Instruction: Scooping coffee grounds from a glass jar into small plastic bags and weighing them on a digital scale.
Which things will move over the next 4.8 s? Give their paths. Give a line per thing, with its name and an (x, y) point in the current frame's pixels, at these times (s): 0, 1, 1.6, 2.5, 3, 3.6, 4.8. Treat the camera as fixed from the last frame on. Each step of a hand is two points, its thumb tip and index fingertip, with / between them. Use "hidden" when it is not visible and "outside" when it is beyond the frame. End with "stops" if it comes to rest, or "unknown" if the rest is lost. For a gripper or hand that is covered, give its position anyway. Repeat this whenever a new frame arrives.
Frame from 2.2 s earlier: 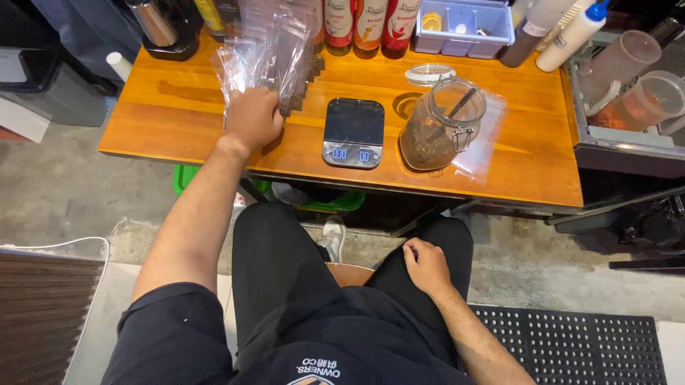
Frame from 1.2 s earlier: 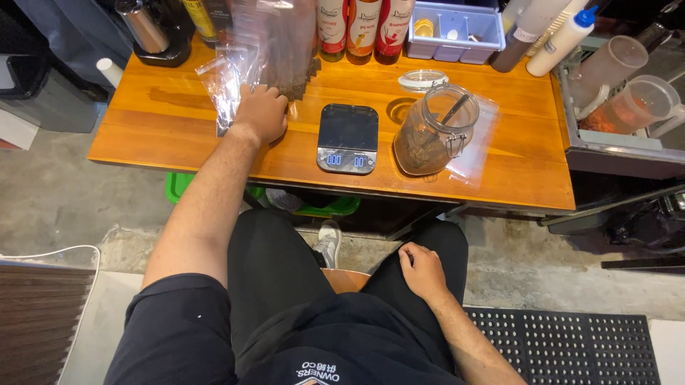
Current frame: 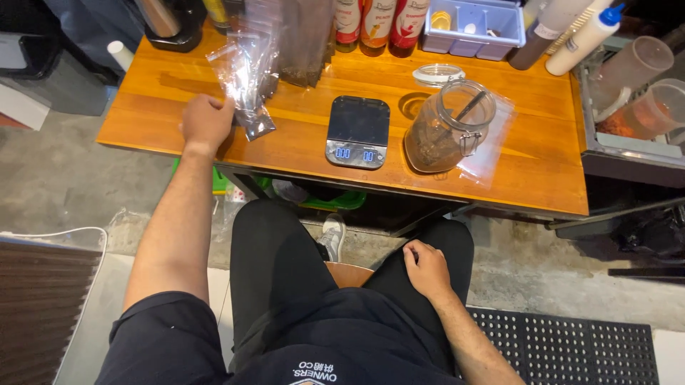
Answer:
bunch of filled clear plastic bags: (244, 88) (250, 82) (261, 76) (266, 56) (262, 58) (255, 56) (255, 58)
left hand: (231, 104)/(225, 111) (262, 102)/(241, 94) (251, 99)/(249, 94) (291, 67)/(270, 53) (301, 116)/(295, 109) (297, 106)/(290, 100) (308, 97)/(297, 83)

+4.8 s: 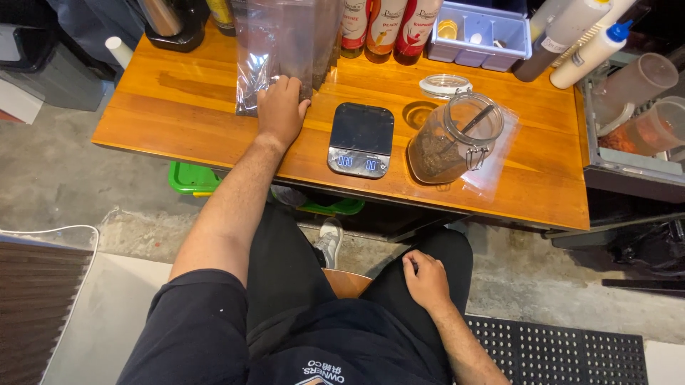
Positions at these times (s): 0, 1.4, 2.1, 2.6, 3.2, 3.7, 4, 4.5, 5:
small clear plastic bag: hidden hidden (490, 158) (492, 168) (384, 279) (380, 259) (370, 258) (357, 231) (351, 230)
small clear plastic bag: hidden hidden hidden hidden hidden hidden hidden (414, 241) (493, 162)
left hand: (310, 102)/(300, 88) (265, 102)/(264, 102) (296, 189)/(294, 177) (334, 238)/(338, 230) (390, 284)/(397, 246) (379, 265)/(378, 265) (367, 254)/(371, 265) (350, 232)/(365, 231) (351, 234)/(349, 231)
right hand: (405, 259)/(403, 263) (404, 259)/(403, 262) (478, 209)/(484, 189) (495, 209)/(495, 209) (396, 271)/(389, 274) (401, 256)/(401, 249) (391, 251)/(384, 249) (450, 228)/(450, 232) (502, 165)/(529, 156)

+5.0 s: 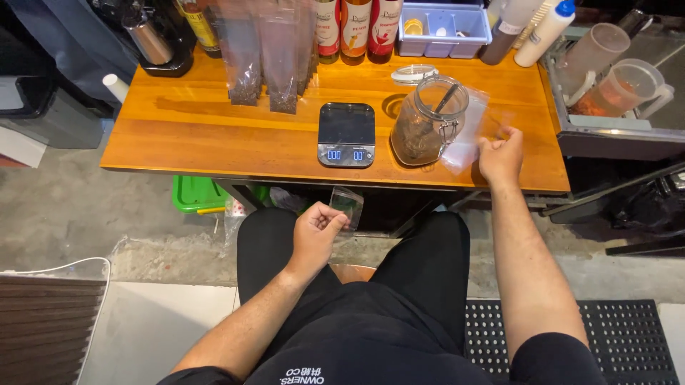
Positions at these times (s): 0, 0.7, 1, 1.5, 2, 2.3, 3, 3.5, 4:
small clear plastic bag: (345, 212) (349, 230) (366, 240) (367, 225) (349, 199) (320, 192) (322, 188) (322, 167) (322, 177)
left hand: (346, 215)/(344, 213) (371, 241)/(361, 236) (367, 245)/(362, 236) (329, 209)/(334, 211) (337, 225)/(344, 170) (338, 193)/(350, 180) (333, 185)/(343, 179) (351, 192)/(357, 181) (348, 188)/(354, 179)
right hand: (481, 141)/(503, 129) (371, 246)/(373, 228) (374, 247)/(372, 245) (412, 224)/(404, 221) (403, 219)/(393, 202) (374, 237)/(359, 215) (363, 244)/(351, 226) (353, 245)/(343, 218) (356, 243)/(341, 214)

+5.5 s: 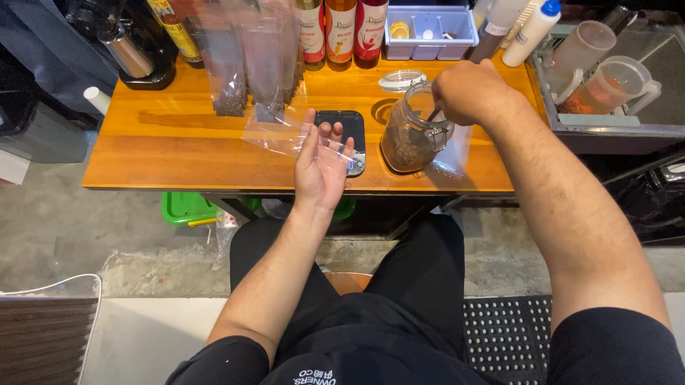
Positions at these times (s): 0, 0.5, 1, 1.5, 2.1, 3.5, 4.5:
small clear plastic bag: (293, 139) (285, 138) (291, 133) (331, 105) (330, 105) (294, 129) (317, 120)
long metal spoon: (433, 113) (418, 110) (438, 107) (474, 98) (459, 90) (451, 103) (471, 98)
left hand: (313, 129)/(311, 112) (304, 129)/(306, 112) (313, 121)/(311, 105) (345, 78)/(332, 75) (344, 85)/(339, 74) (300, 107)/(301, 113) (339, 103)/(332, 107)
right hand: (446, 106)/(440, 109) (419, 97)/(421, 106) (443, 79)/(439, 98) (526, 79)/(506, 88) (519, 68)/(500, 76) (485, 79)/(469, 92) (521, 84)/(502, 87)

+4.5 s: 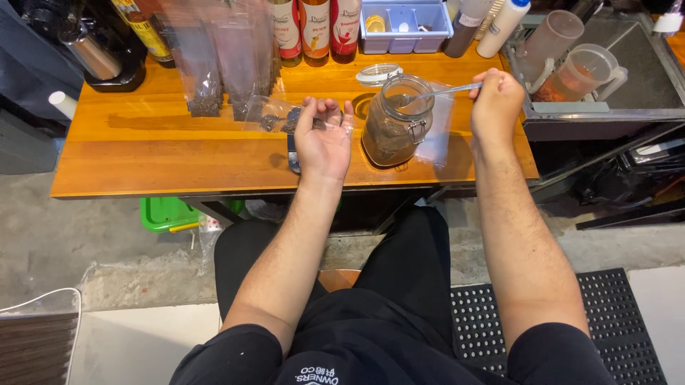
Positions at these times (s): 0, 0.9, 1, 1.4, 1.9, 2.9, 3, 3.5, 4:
small clear plastic bag: (293, 118) (294, 129) (291, 131) (204, 149) (267, 144) (285, 133) (285, 133) (291, 135) (285, 139)
long metal spoon: (444, 91) (372, 115) (346, 120) (397, 101) (412, 102) (454, 92) (454, 92) (436, 101) (349, 128)
left hand: (315, 100)/(308, 104) (309, 105)/(309, 109) (298, 106)/(300, 111) (201, 124)/(205, 131) (284, 121)/(281, 123) (310, 110)/(302, 111) (310, 111)/(302, 111) (315, 112)/(308, 112) (304, 113)/(300, 113)
right hand: (492, 75)/(474, 79) (417, 90)/(400, 101) (390, 103)/(370, 112) (461, 111)/(429, 107) (430, 85)/(420, 92) (507, 71)/(488, 82) (505, 73)/(486, 83) (483, 83)/(471, 88) (389, 112)/(372, 118)

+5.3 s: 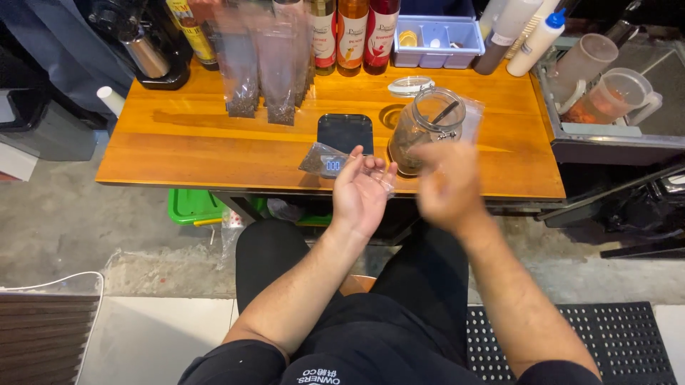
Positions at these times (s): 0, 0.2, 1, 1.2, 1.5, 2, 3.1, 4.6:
small clear plastic bag: (342, 168) (345, 169) (366, 167) (357, 165) (347, 127) (326, 124) (323, 122) (268, 114)
left hand: (360, 155)/(360, 150) (364, 161)/(366, 154) (379, 178)/(382, 170) (359, 156)/(365, 157) (351, 132)/(353, 132) (299, 107)/(255, 101) (309, 129)/(295, 122) (267, 96)/(228, 68)
right hand: (428, 166)/(412, 151) (381, 191)/(369, 170) (385, 149)/(384, 147) (405, 137)/(411, 121) (399, 208)/(397, 203) (399, 252)/(397, 252) stops

